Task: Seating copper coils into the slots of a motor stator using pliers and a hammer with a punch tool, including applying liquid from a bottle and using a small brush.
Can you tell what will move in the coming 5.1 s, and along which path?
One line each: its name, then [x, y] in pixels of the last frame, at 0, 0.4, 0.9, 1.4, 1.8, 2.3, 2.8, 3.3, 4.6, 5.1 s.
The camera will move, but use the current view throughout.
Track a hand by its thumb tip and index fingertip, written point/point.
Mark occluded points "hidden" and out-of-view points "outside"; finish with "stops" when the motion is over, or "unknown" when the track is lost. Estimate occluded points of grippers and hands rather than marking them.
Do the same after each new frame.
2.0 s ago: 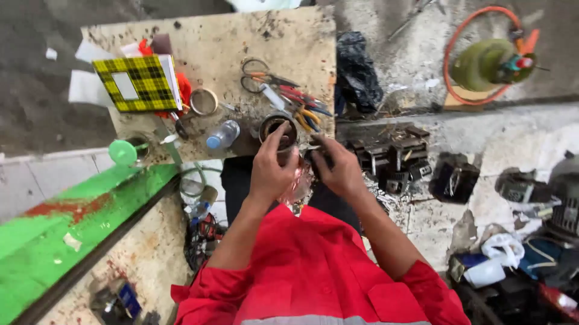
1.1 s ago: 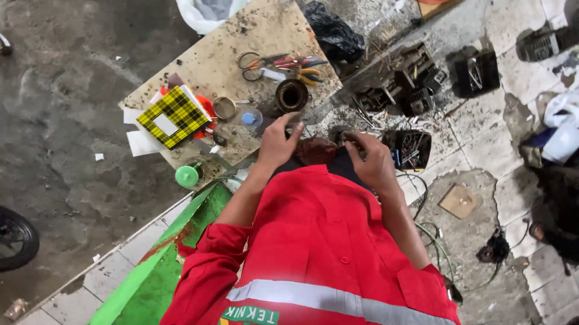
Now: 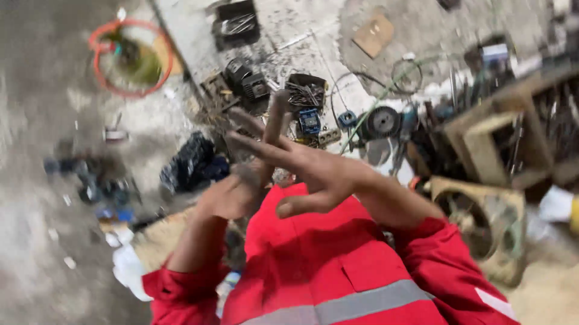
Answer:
soft-faced hammer with yellow tip: hidden hidden hidden hidden hidden [520, 111] outside outside outside outside
left hand: [289, 187]/[294, 136] [289, 138]/[298, 153] [459, 116]/[458, 125] outside [532, 124]/[527, 124] [514, 131]/[505, 123] outside outside outside outside
right hand: [276, 215]/[235, 137] [425, 161]/[404, 176] [476, 135]/[476, 131] outside [548, 165]/[535, 173] [495, 143]/[479, 146] outside outside unknown

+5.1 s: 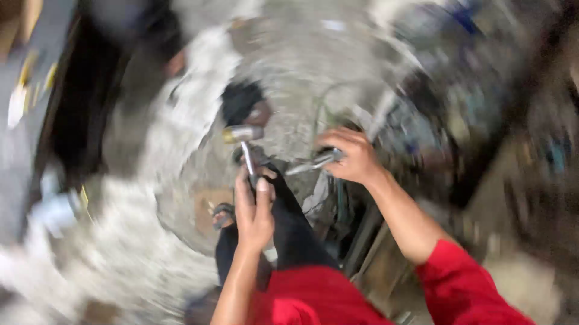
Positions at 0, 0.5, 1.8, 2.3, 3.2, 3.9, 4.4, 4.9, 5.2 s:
soft-faced hammer with yellow tip: [248, 157] outside outside outside outside outside outside outside outside
metal air blow gun with green hose: [317, 162] outside outside outside outside outside outside outside outside
left hand: [263, 179]/[262, 161] [560, 213]/outside outside outside outside outside outside outside outside
right hand: [322, 156]/[317, 143] outside outside outside outside outside outside outside outside

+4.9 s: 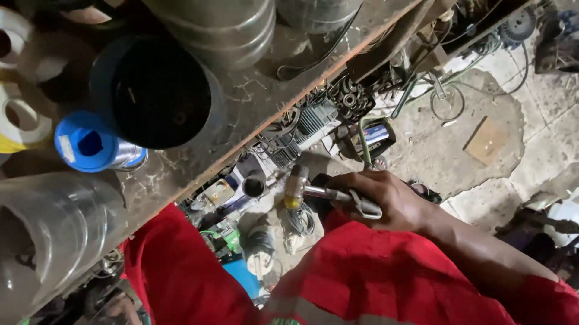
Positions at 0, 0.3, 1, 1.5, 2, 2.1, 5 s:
soft-faced hammer with yellow tip: [320, 192] [318, 191] [404, 140] outside hidden hidden outside
metal air blow gun with green hose: [363, 204] [358, 204] [429, 163] outside outside outside outside
small orange-handled paintbrush: hidden hidden [414, 119] outside outside outside hidden
left hand: [210, 19]/[203, 12] [152, 77]/[157, 67] [354, 178]/[356, 167] outside outside outside outside
right hand: [343, 210]/[329, 185] [343, 216]/[328, 185] [405, 167]/[418, 144] outside outside outside outside

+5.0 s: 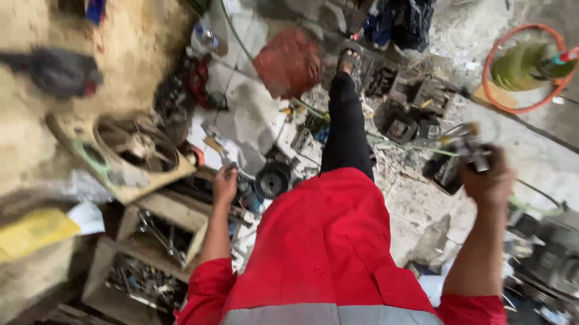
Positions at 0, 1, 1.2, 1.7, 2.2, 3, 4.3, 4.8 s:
soft-faced hammer with yellow tip: [461, 144] outside outside outside outside outside outside outside
metal air blow gun with green hose: [476, 155] outside outside outside outside outside hidden hidden
low stool with red seat: [288, 63] [305, 23] [296, 55] [315, 47] hidden hidden hidden hidden
left hand: [235, 170]/[236, 164] [323, 23]/[323, 25] [314, 29]/[307, 39] [325, 35]/[331, 36] outside outside outside outside
right hand: [465, 159]/[486, 147] outside outside outside outside outside outside outside

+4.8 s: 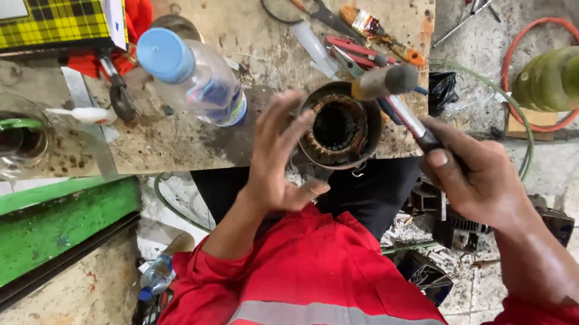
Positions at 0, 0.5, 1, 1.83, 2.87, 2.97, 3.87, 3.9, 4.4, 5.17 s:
soft-faced hammer with yellow tip: [409, 117] [358, 175] [354, 170] [363, 178] [398, 173] [385, 161] [444, 128] [468, 129] [439, 129] [461, 124]
left hand: [326, 186]/[307, 112] [341, 164]/[330, 153] [329, 151]/[326, 147] [350, 166]/[333, 130] [334, 175]/[279, 94] [333, 176]/[282, 97] [325, 170]/[285, 98] [325, 169]/[285, 98] [326, 171]/[288, 102] [325, 171]/[287, 104]
right hand: [431, 155]/[416, 127] [378, 197]/[368, 179] [377, 194]/[373, 163] [379, 200]/[377, 171] [444, 198]/[446, 189] [422, 203]/[414, 176] [432, 164]/[429, 150] [442, 153]/[441, 149] [436, 164]/[442, 139] [448, 169]/[447, 139]

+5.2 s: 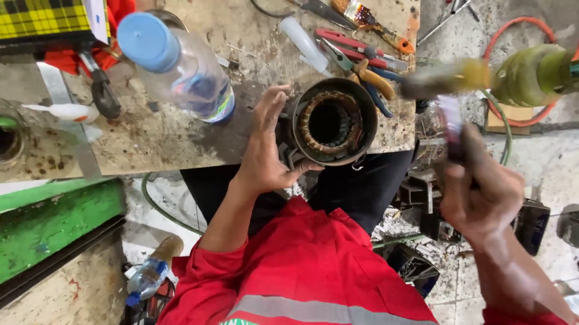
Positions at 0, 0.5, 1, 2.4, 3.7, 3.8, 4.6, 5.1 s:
soft-faced hammer with yellow tip: [451, 116] [457, 128] [381, 167] [417, 141] [386, 115] [361, 110] [435, 109] [442, 110]
left hand: [320, 164]/[282, 97] [322, 165]/[285, 98] [322, 166]/[287, 101] [324, 168]/[276, 104] [325, 169]/[277, 111] [325, 169]/[278, 112] [325, 170]/[277, 114] [327, 169]/[280, 116]
right hand: [439, 160]/[438, 131] [439, 164]/[439, 135] [418, 195]/[409, 179] [415, 179]/[411, 157] [410, 155]/[418, 121] [397, 154]/[395, 123] [426, 157]/[426, 131] [427, 157]/[433, 125]

